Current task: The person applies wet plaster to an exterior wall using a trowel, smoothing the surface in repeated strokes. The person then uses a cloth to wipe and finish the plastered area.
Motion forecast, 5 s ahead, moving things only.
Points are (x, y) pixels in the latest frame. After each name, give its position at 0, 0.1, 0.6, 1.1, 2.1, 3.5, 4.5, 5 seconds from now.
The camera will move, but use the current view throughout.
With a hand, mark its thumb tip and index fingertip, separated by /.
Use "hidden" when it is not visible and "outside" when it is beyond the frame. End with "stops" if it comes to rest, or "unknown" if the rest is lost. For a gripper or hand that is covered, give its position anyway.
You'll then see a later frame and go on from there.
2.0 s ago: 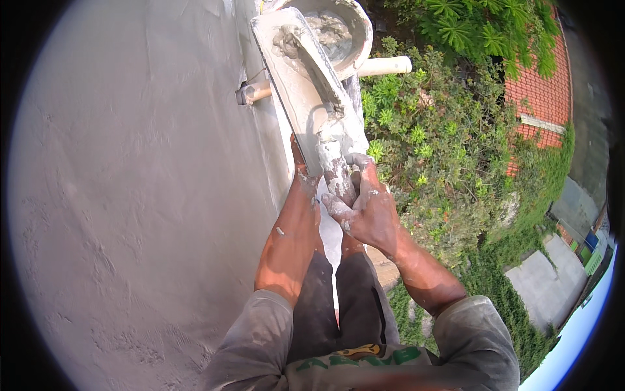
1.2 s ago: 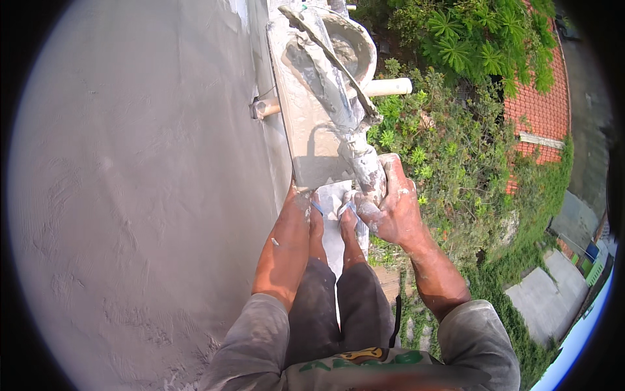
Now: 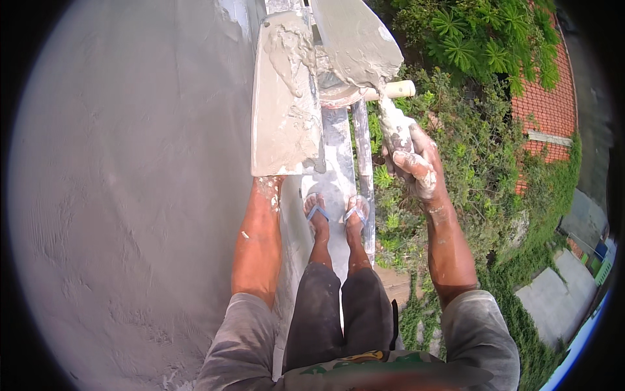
rectangular plastering trowel: hidden hidden hidden hidden (264, 127) (189, 132) (115, 273) (174, 83)
pointed mason's trowel: (369, 66) (369, 62) (347, 106) (337, 79) stops
right hand: (391, 152)/(387, 125) (406, 121)/(380, 118) (386, 145)/(369, 153) (345, 98)/(351, 96) (272, 136)/(274, 128) (209, 141)/(208, 137) (176, 293)/(173, 275) (181, 78)/(183, 74)

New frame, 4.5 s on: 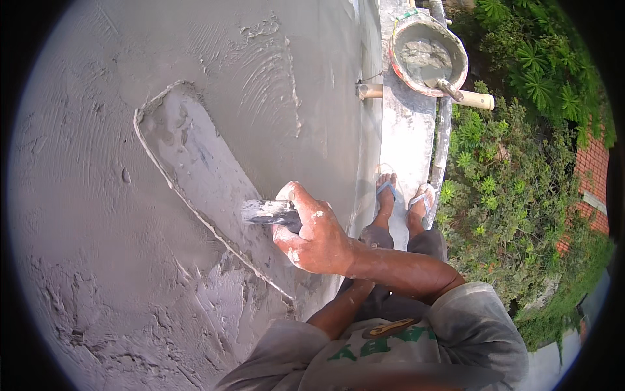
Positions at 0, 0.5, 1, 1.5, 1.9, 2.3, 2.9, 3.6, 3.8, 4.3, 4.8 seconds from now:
rectangular plastering trowel: (215, 191) (311, 46) (276, 270) (348, 133) (275, 177) (356, 111) (297, 189) (335, 185) (295, 200) (344, 138) (263, 296)
left hand: (388, 259)/(376, 243) (387, 264)/(372, 252) (386, 263)/(371, 249) (388, 263)/(372, 251) (383, 267)/(369, 251) (388, 269)/(373, 257) stops
right hand: (277, 226)/(281, 208) (320, 44)/(320, 41) (312, 266)/(303, 246) (356, 137)/(351, 140) (308, 207)/(308, 198) (362, 117)/(360, 117) (320, 213)/(324, 204) (342, 190)/(344, 192) (316, 227)/(316, 219) (351, 141)/(351, 142) (309, 290)/(302, 275)

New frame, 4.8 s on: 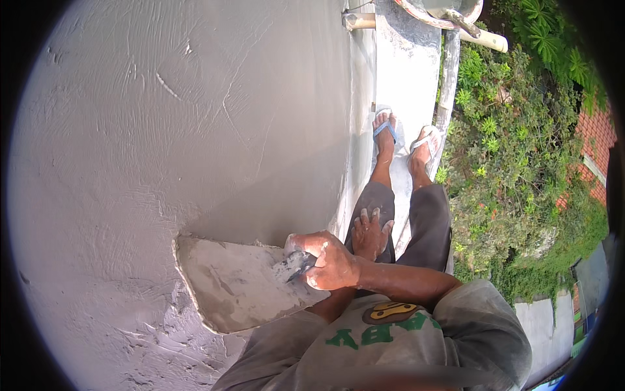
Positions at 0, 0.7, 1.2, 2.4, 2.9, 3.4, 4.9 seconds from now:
rectangular plastering trowel: (252, 281) (187, 74) outside (281, 131) (191, 261) (236, 35) hidden
left hand: (390, 223)/(374, 209) (388, 214)/(373, 200) (389, 217)/(372, 203) (385, 226)/(372, 208) (378, 217)/(364, 200) (364, 233)/(354, 220) (361, 219)/(353, 205)
right hand: (303, 265)/(294, 251) (222, 98)/(233, 83) outside (304, 129)/(295, 126) (248, 300)/(239, 276) (260, 55)/(254, 44) outside

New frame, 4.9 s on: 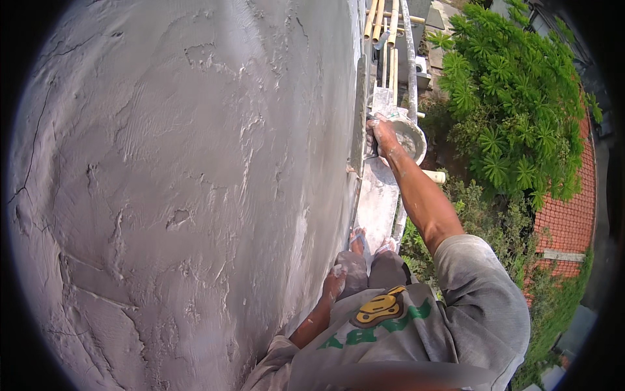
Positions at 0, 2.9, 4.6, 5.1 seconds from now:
rectangular plastering trowel: (363, 112) (328, 157) (345, 94) (324, 166)
right hand: (366, 123)/(363, 119) (334, 171)/(332, 167) (352, 97)/(352, 96) (333, 182)/(332, 178)

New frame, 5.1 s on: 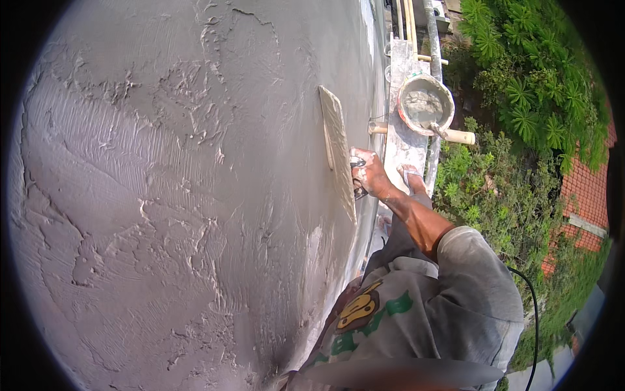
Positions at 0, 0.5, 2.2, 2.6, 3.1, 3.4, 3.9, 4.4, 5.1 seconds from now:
rectangular plastering trowel: (338, 153) (346, 140) (334, 115) outside (340, 72) (319, 173) (349, 102) (325, 147) (337, 122)
right hand: (349, 171)/(348, 167) (351, 146)/(348, 145) (341, 130)/(338, 127) outside (350, 86)/(349, 82) (337, 194)/(328, 182) (358, 106)/(362, 108) (343, 154)/(342, 152) (350, 140)/(345, 134)

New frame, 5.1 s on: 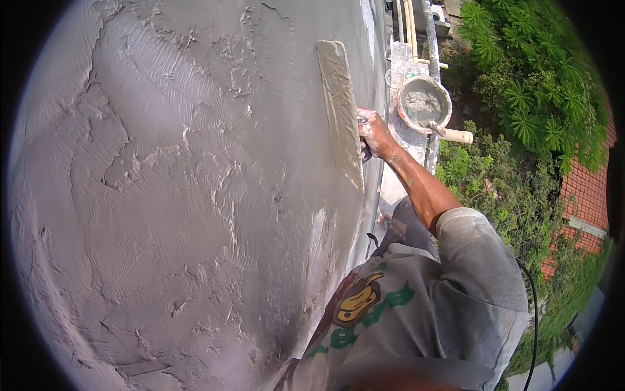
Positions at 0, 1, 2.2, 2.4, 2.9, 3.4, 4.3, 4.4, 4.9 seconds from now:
rectangular plastering trowel: (341, 112) (353, 147) (463, 153) (453, 185) (438, 218) (437, 220) (435, 162) (429, 146) (416, 111)
right hand: (353, 129)/(348, 123) (359, 148)/(359, 149) (469, 155)/(469, 161) (458, 185)/(457, 186) (441, 220)/(437, 212) (439, 221)/(435, 216) (437, 171)/(437, 170) (429, 154)/(431, 153) (413, 118)/(421, 115)

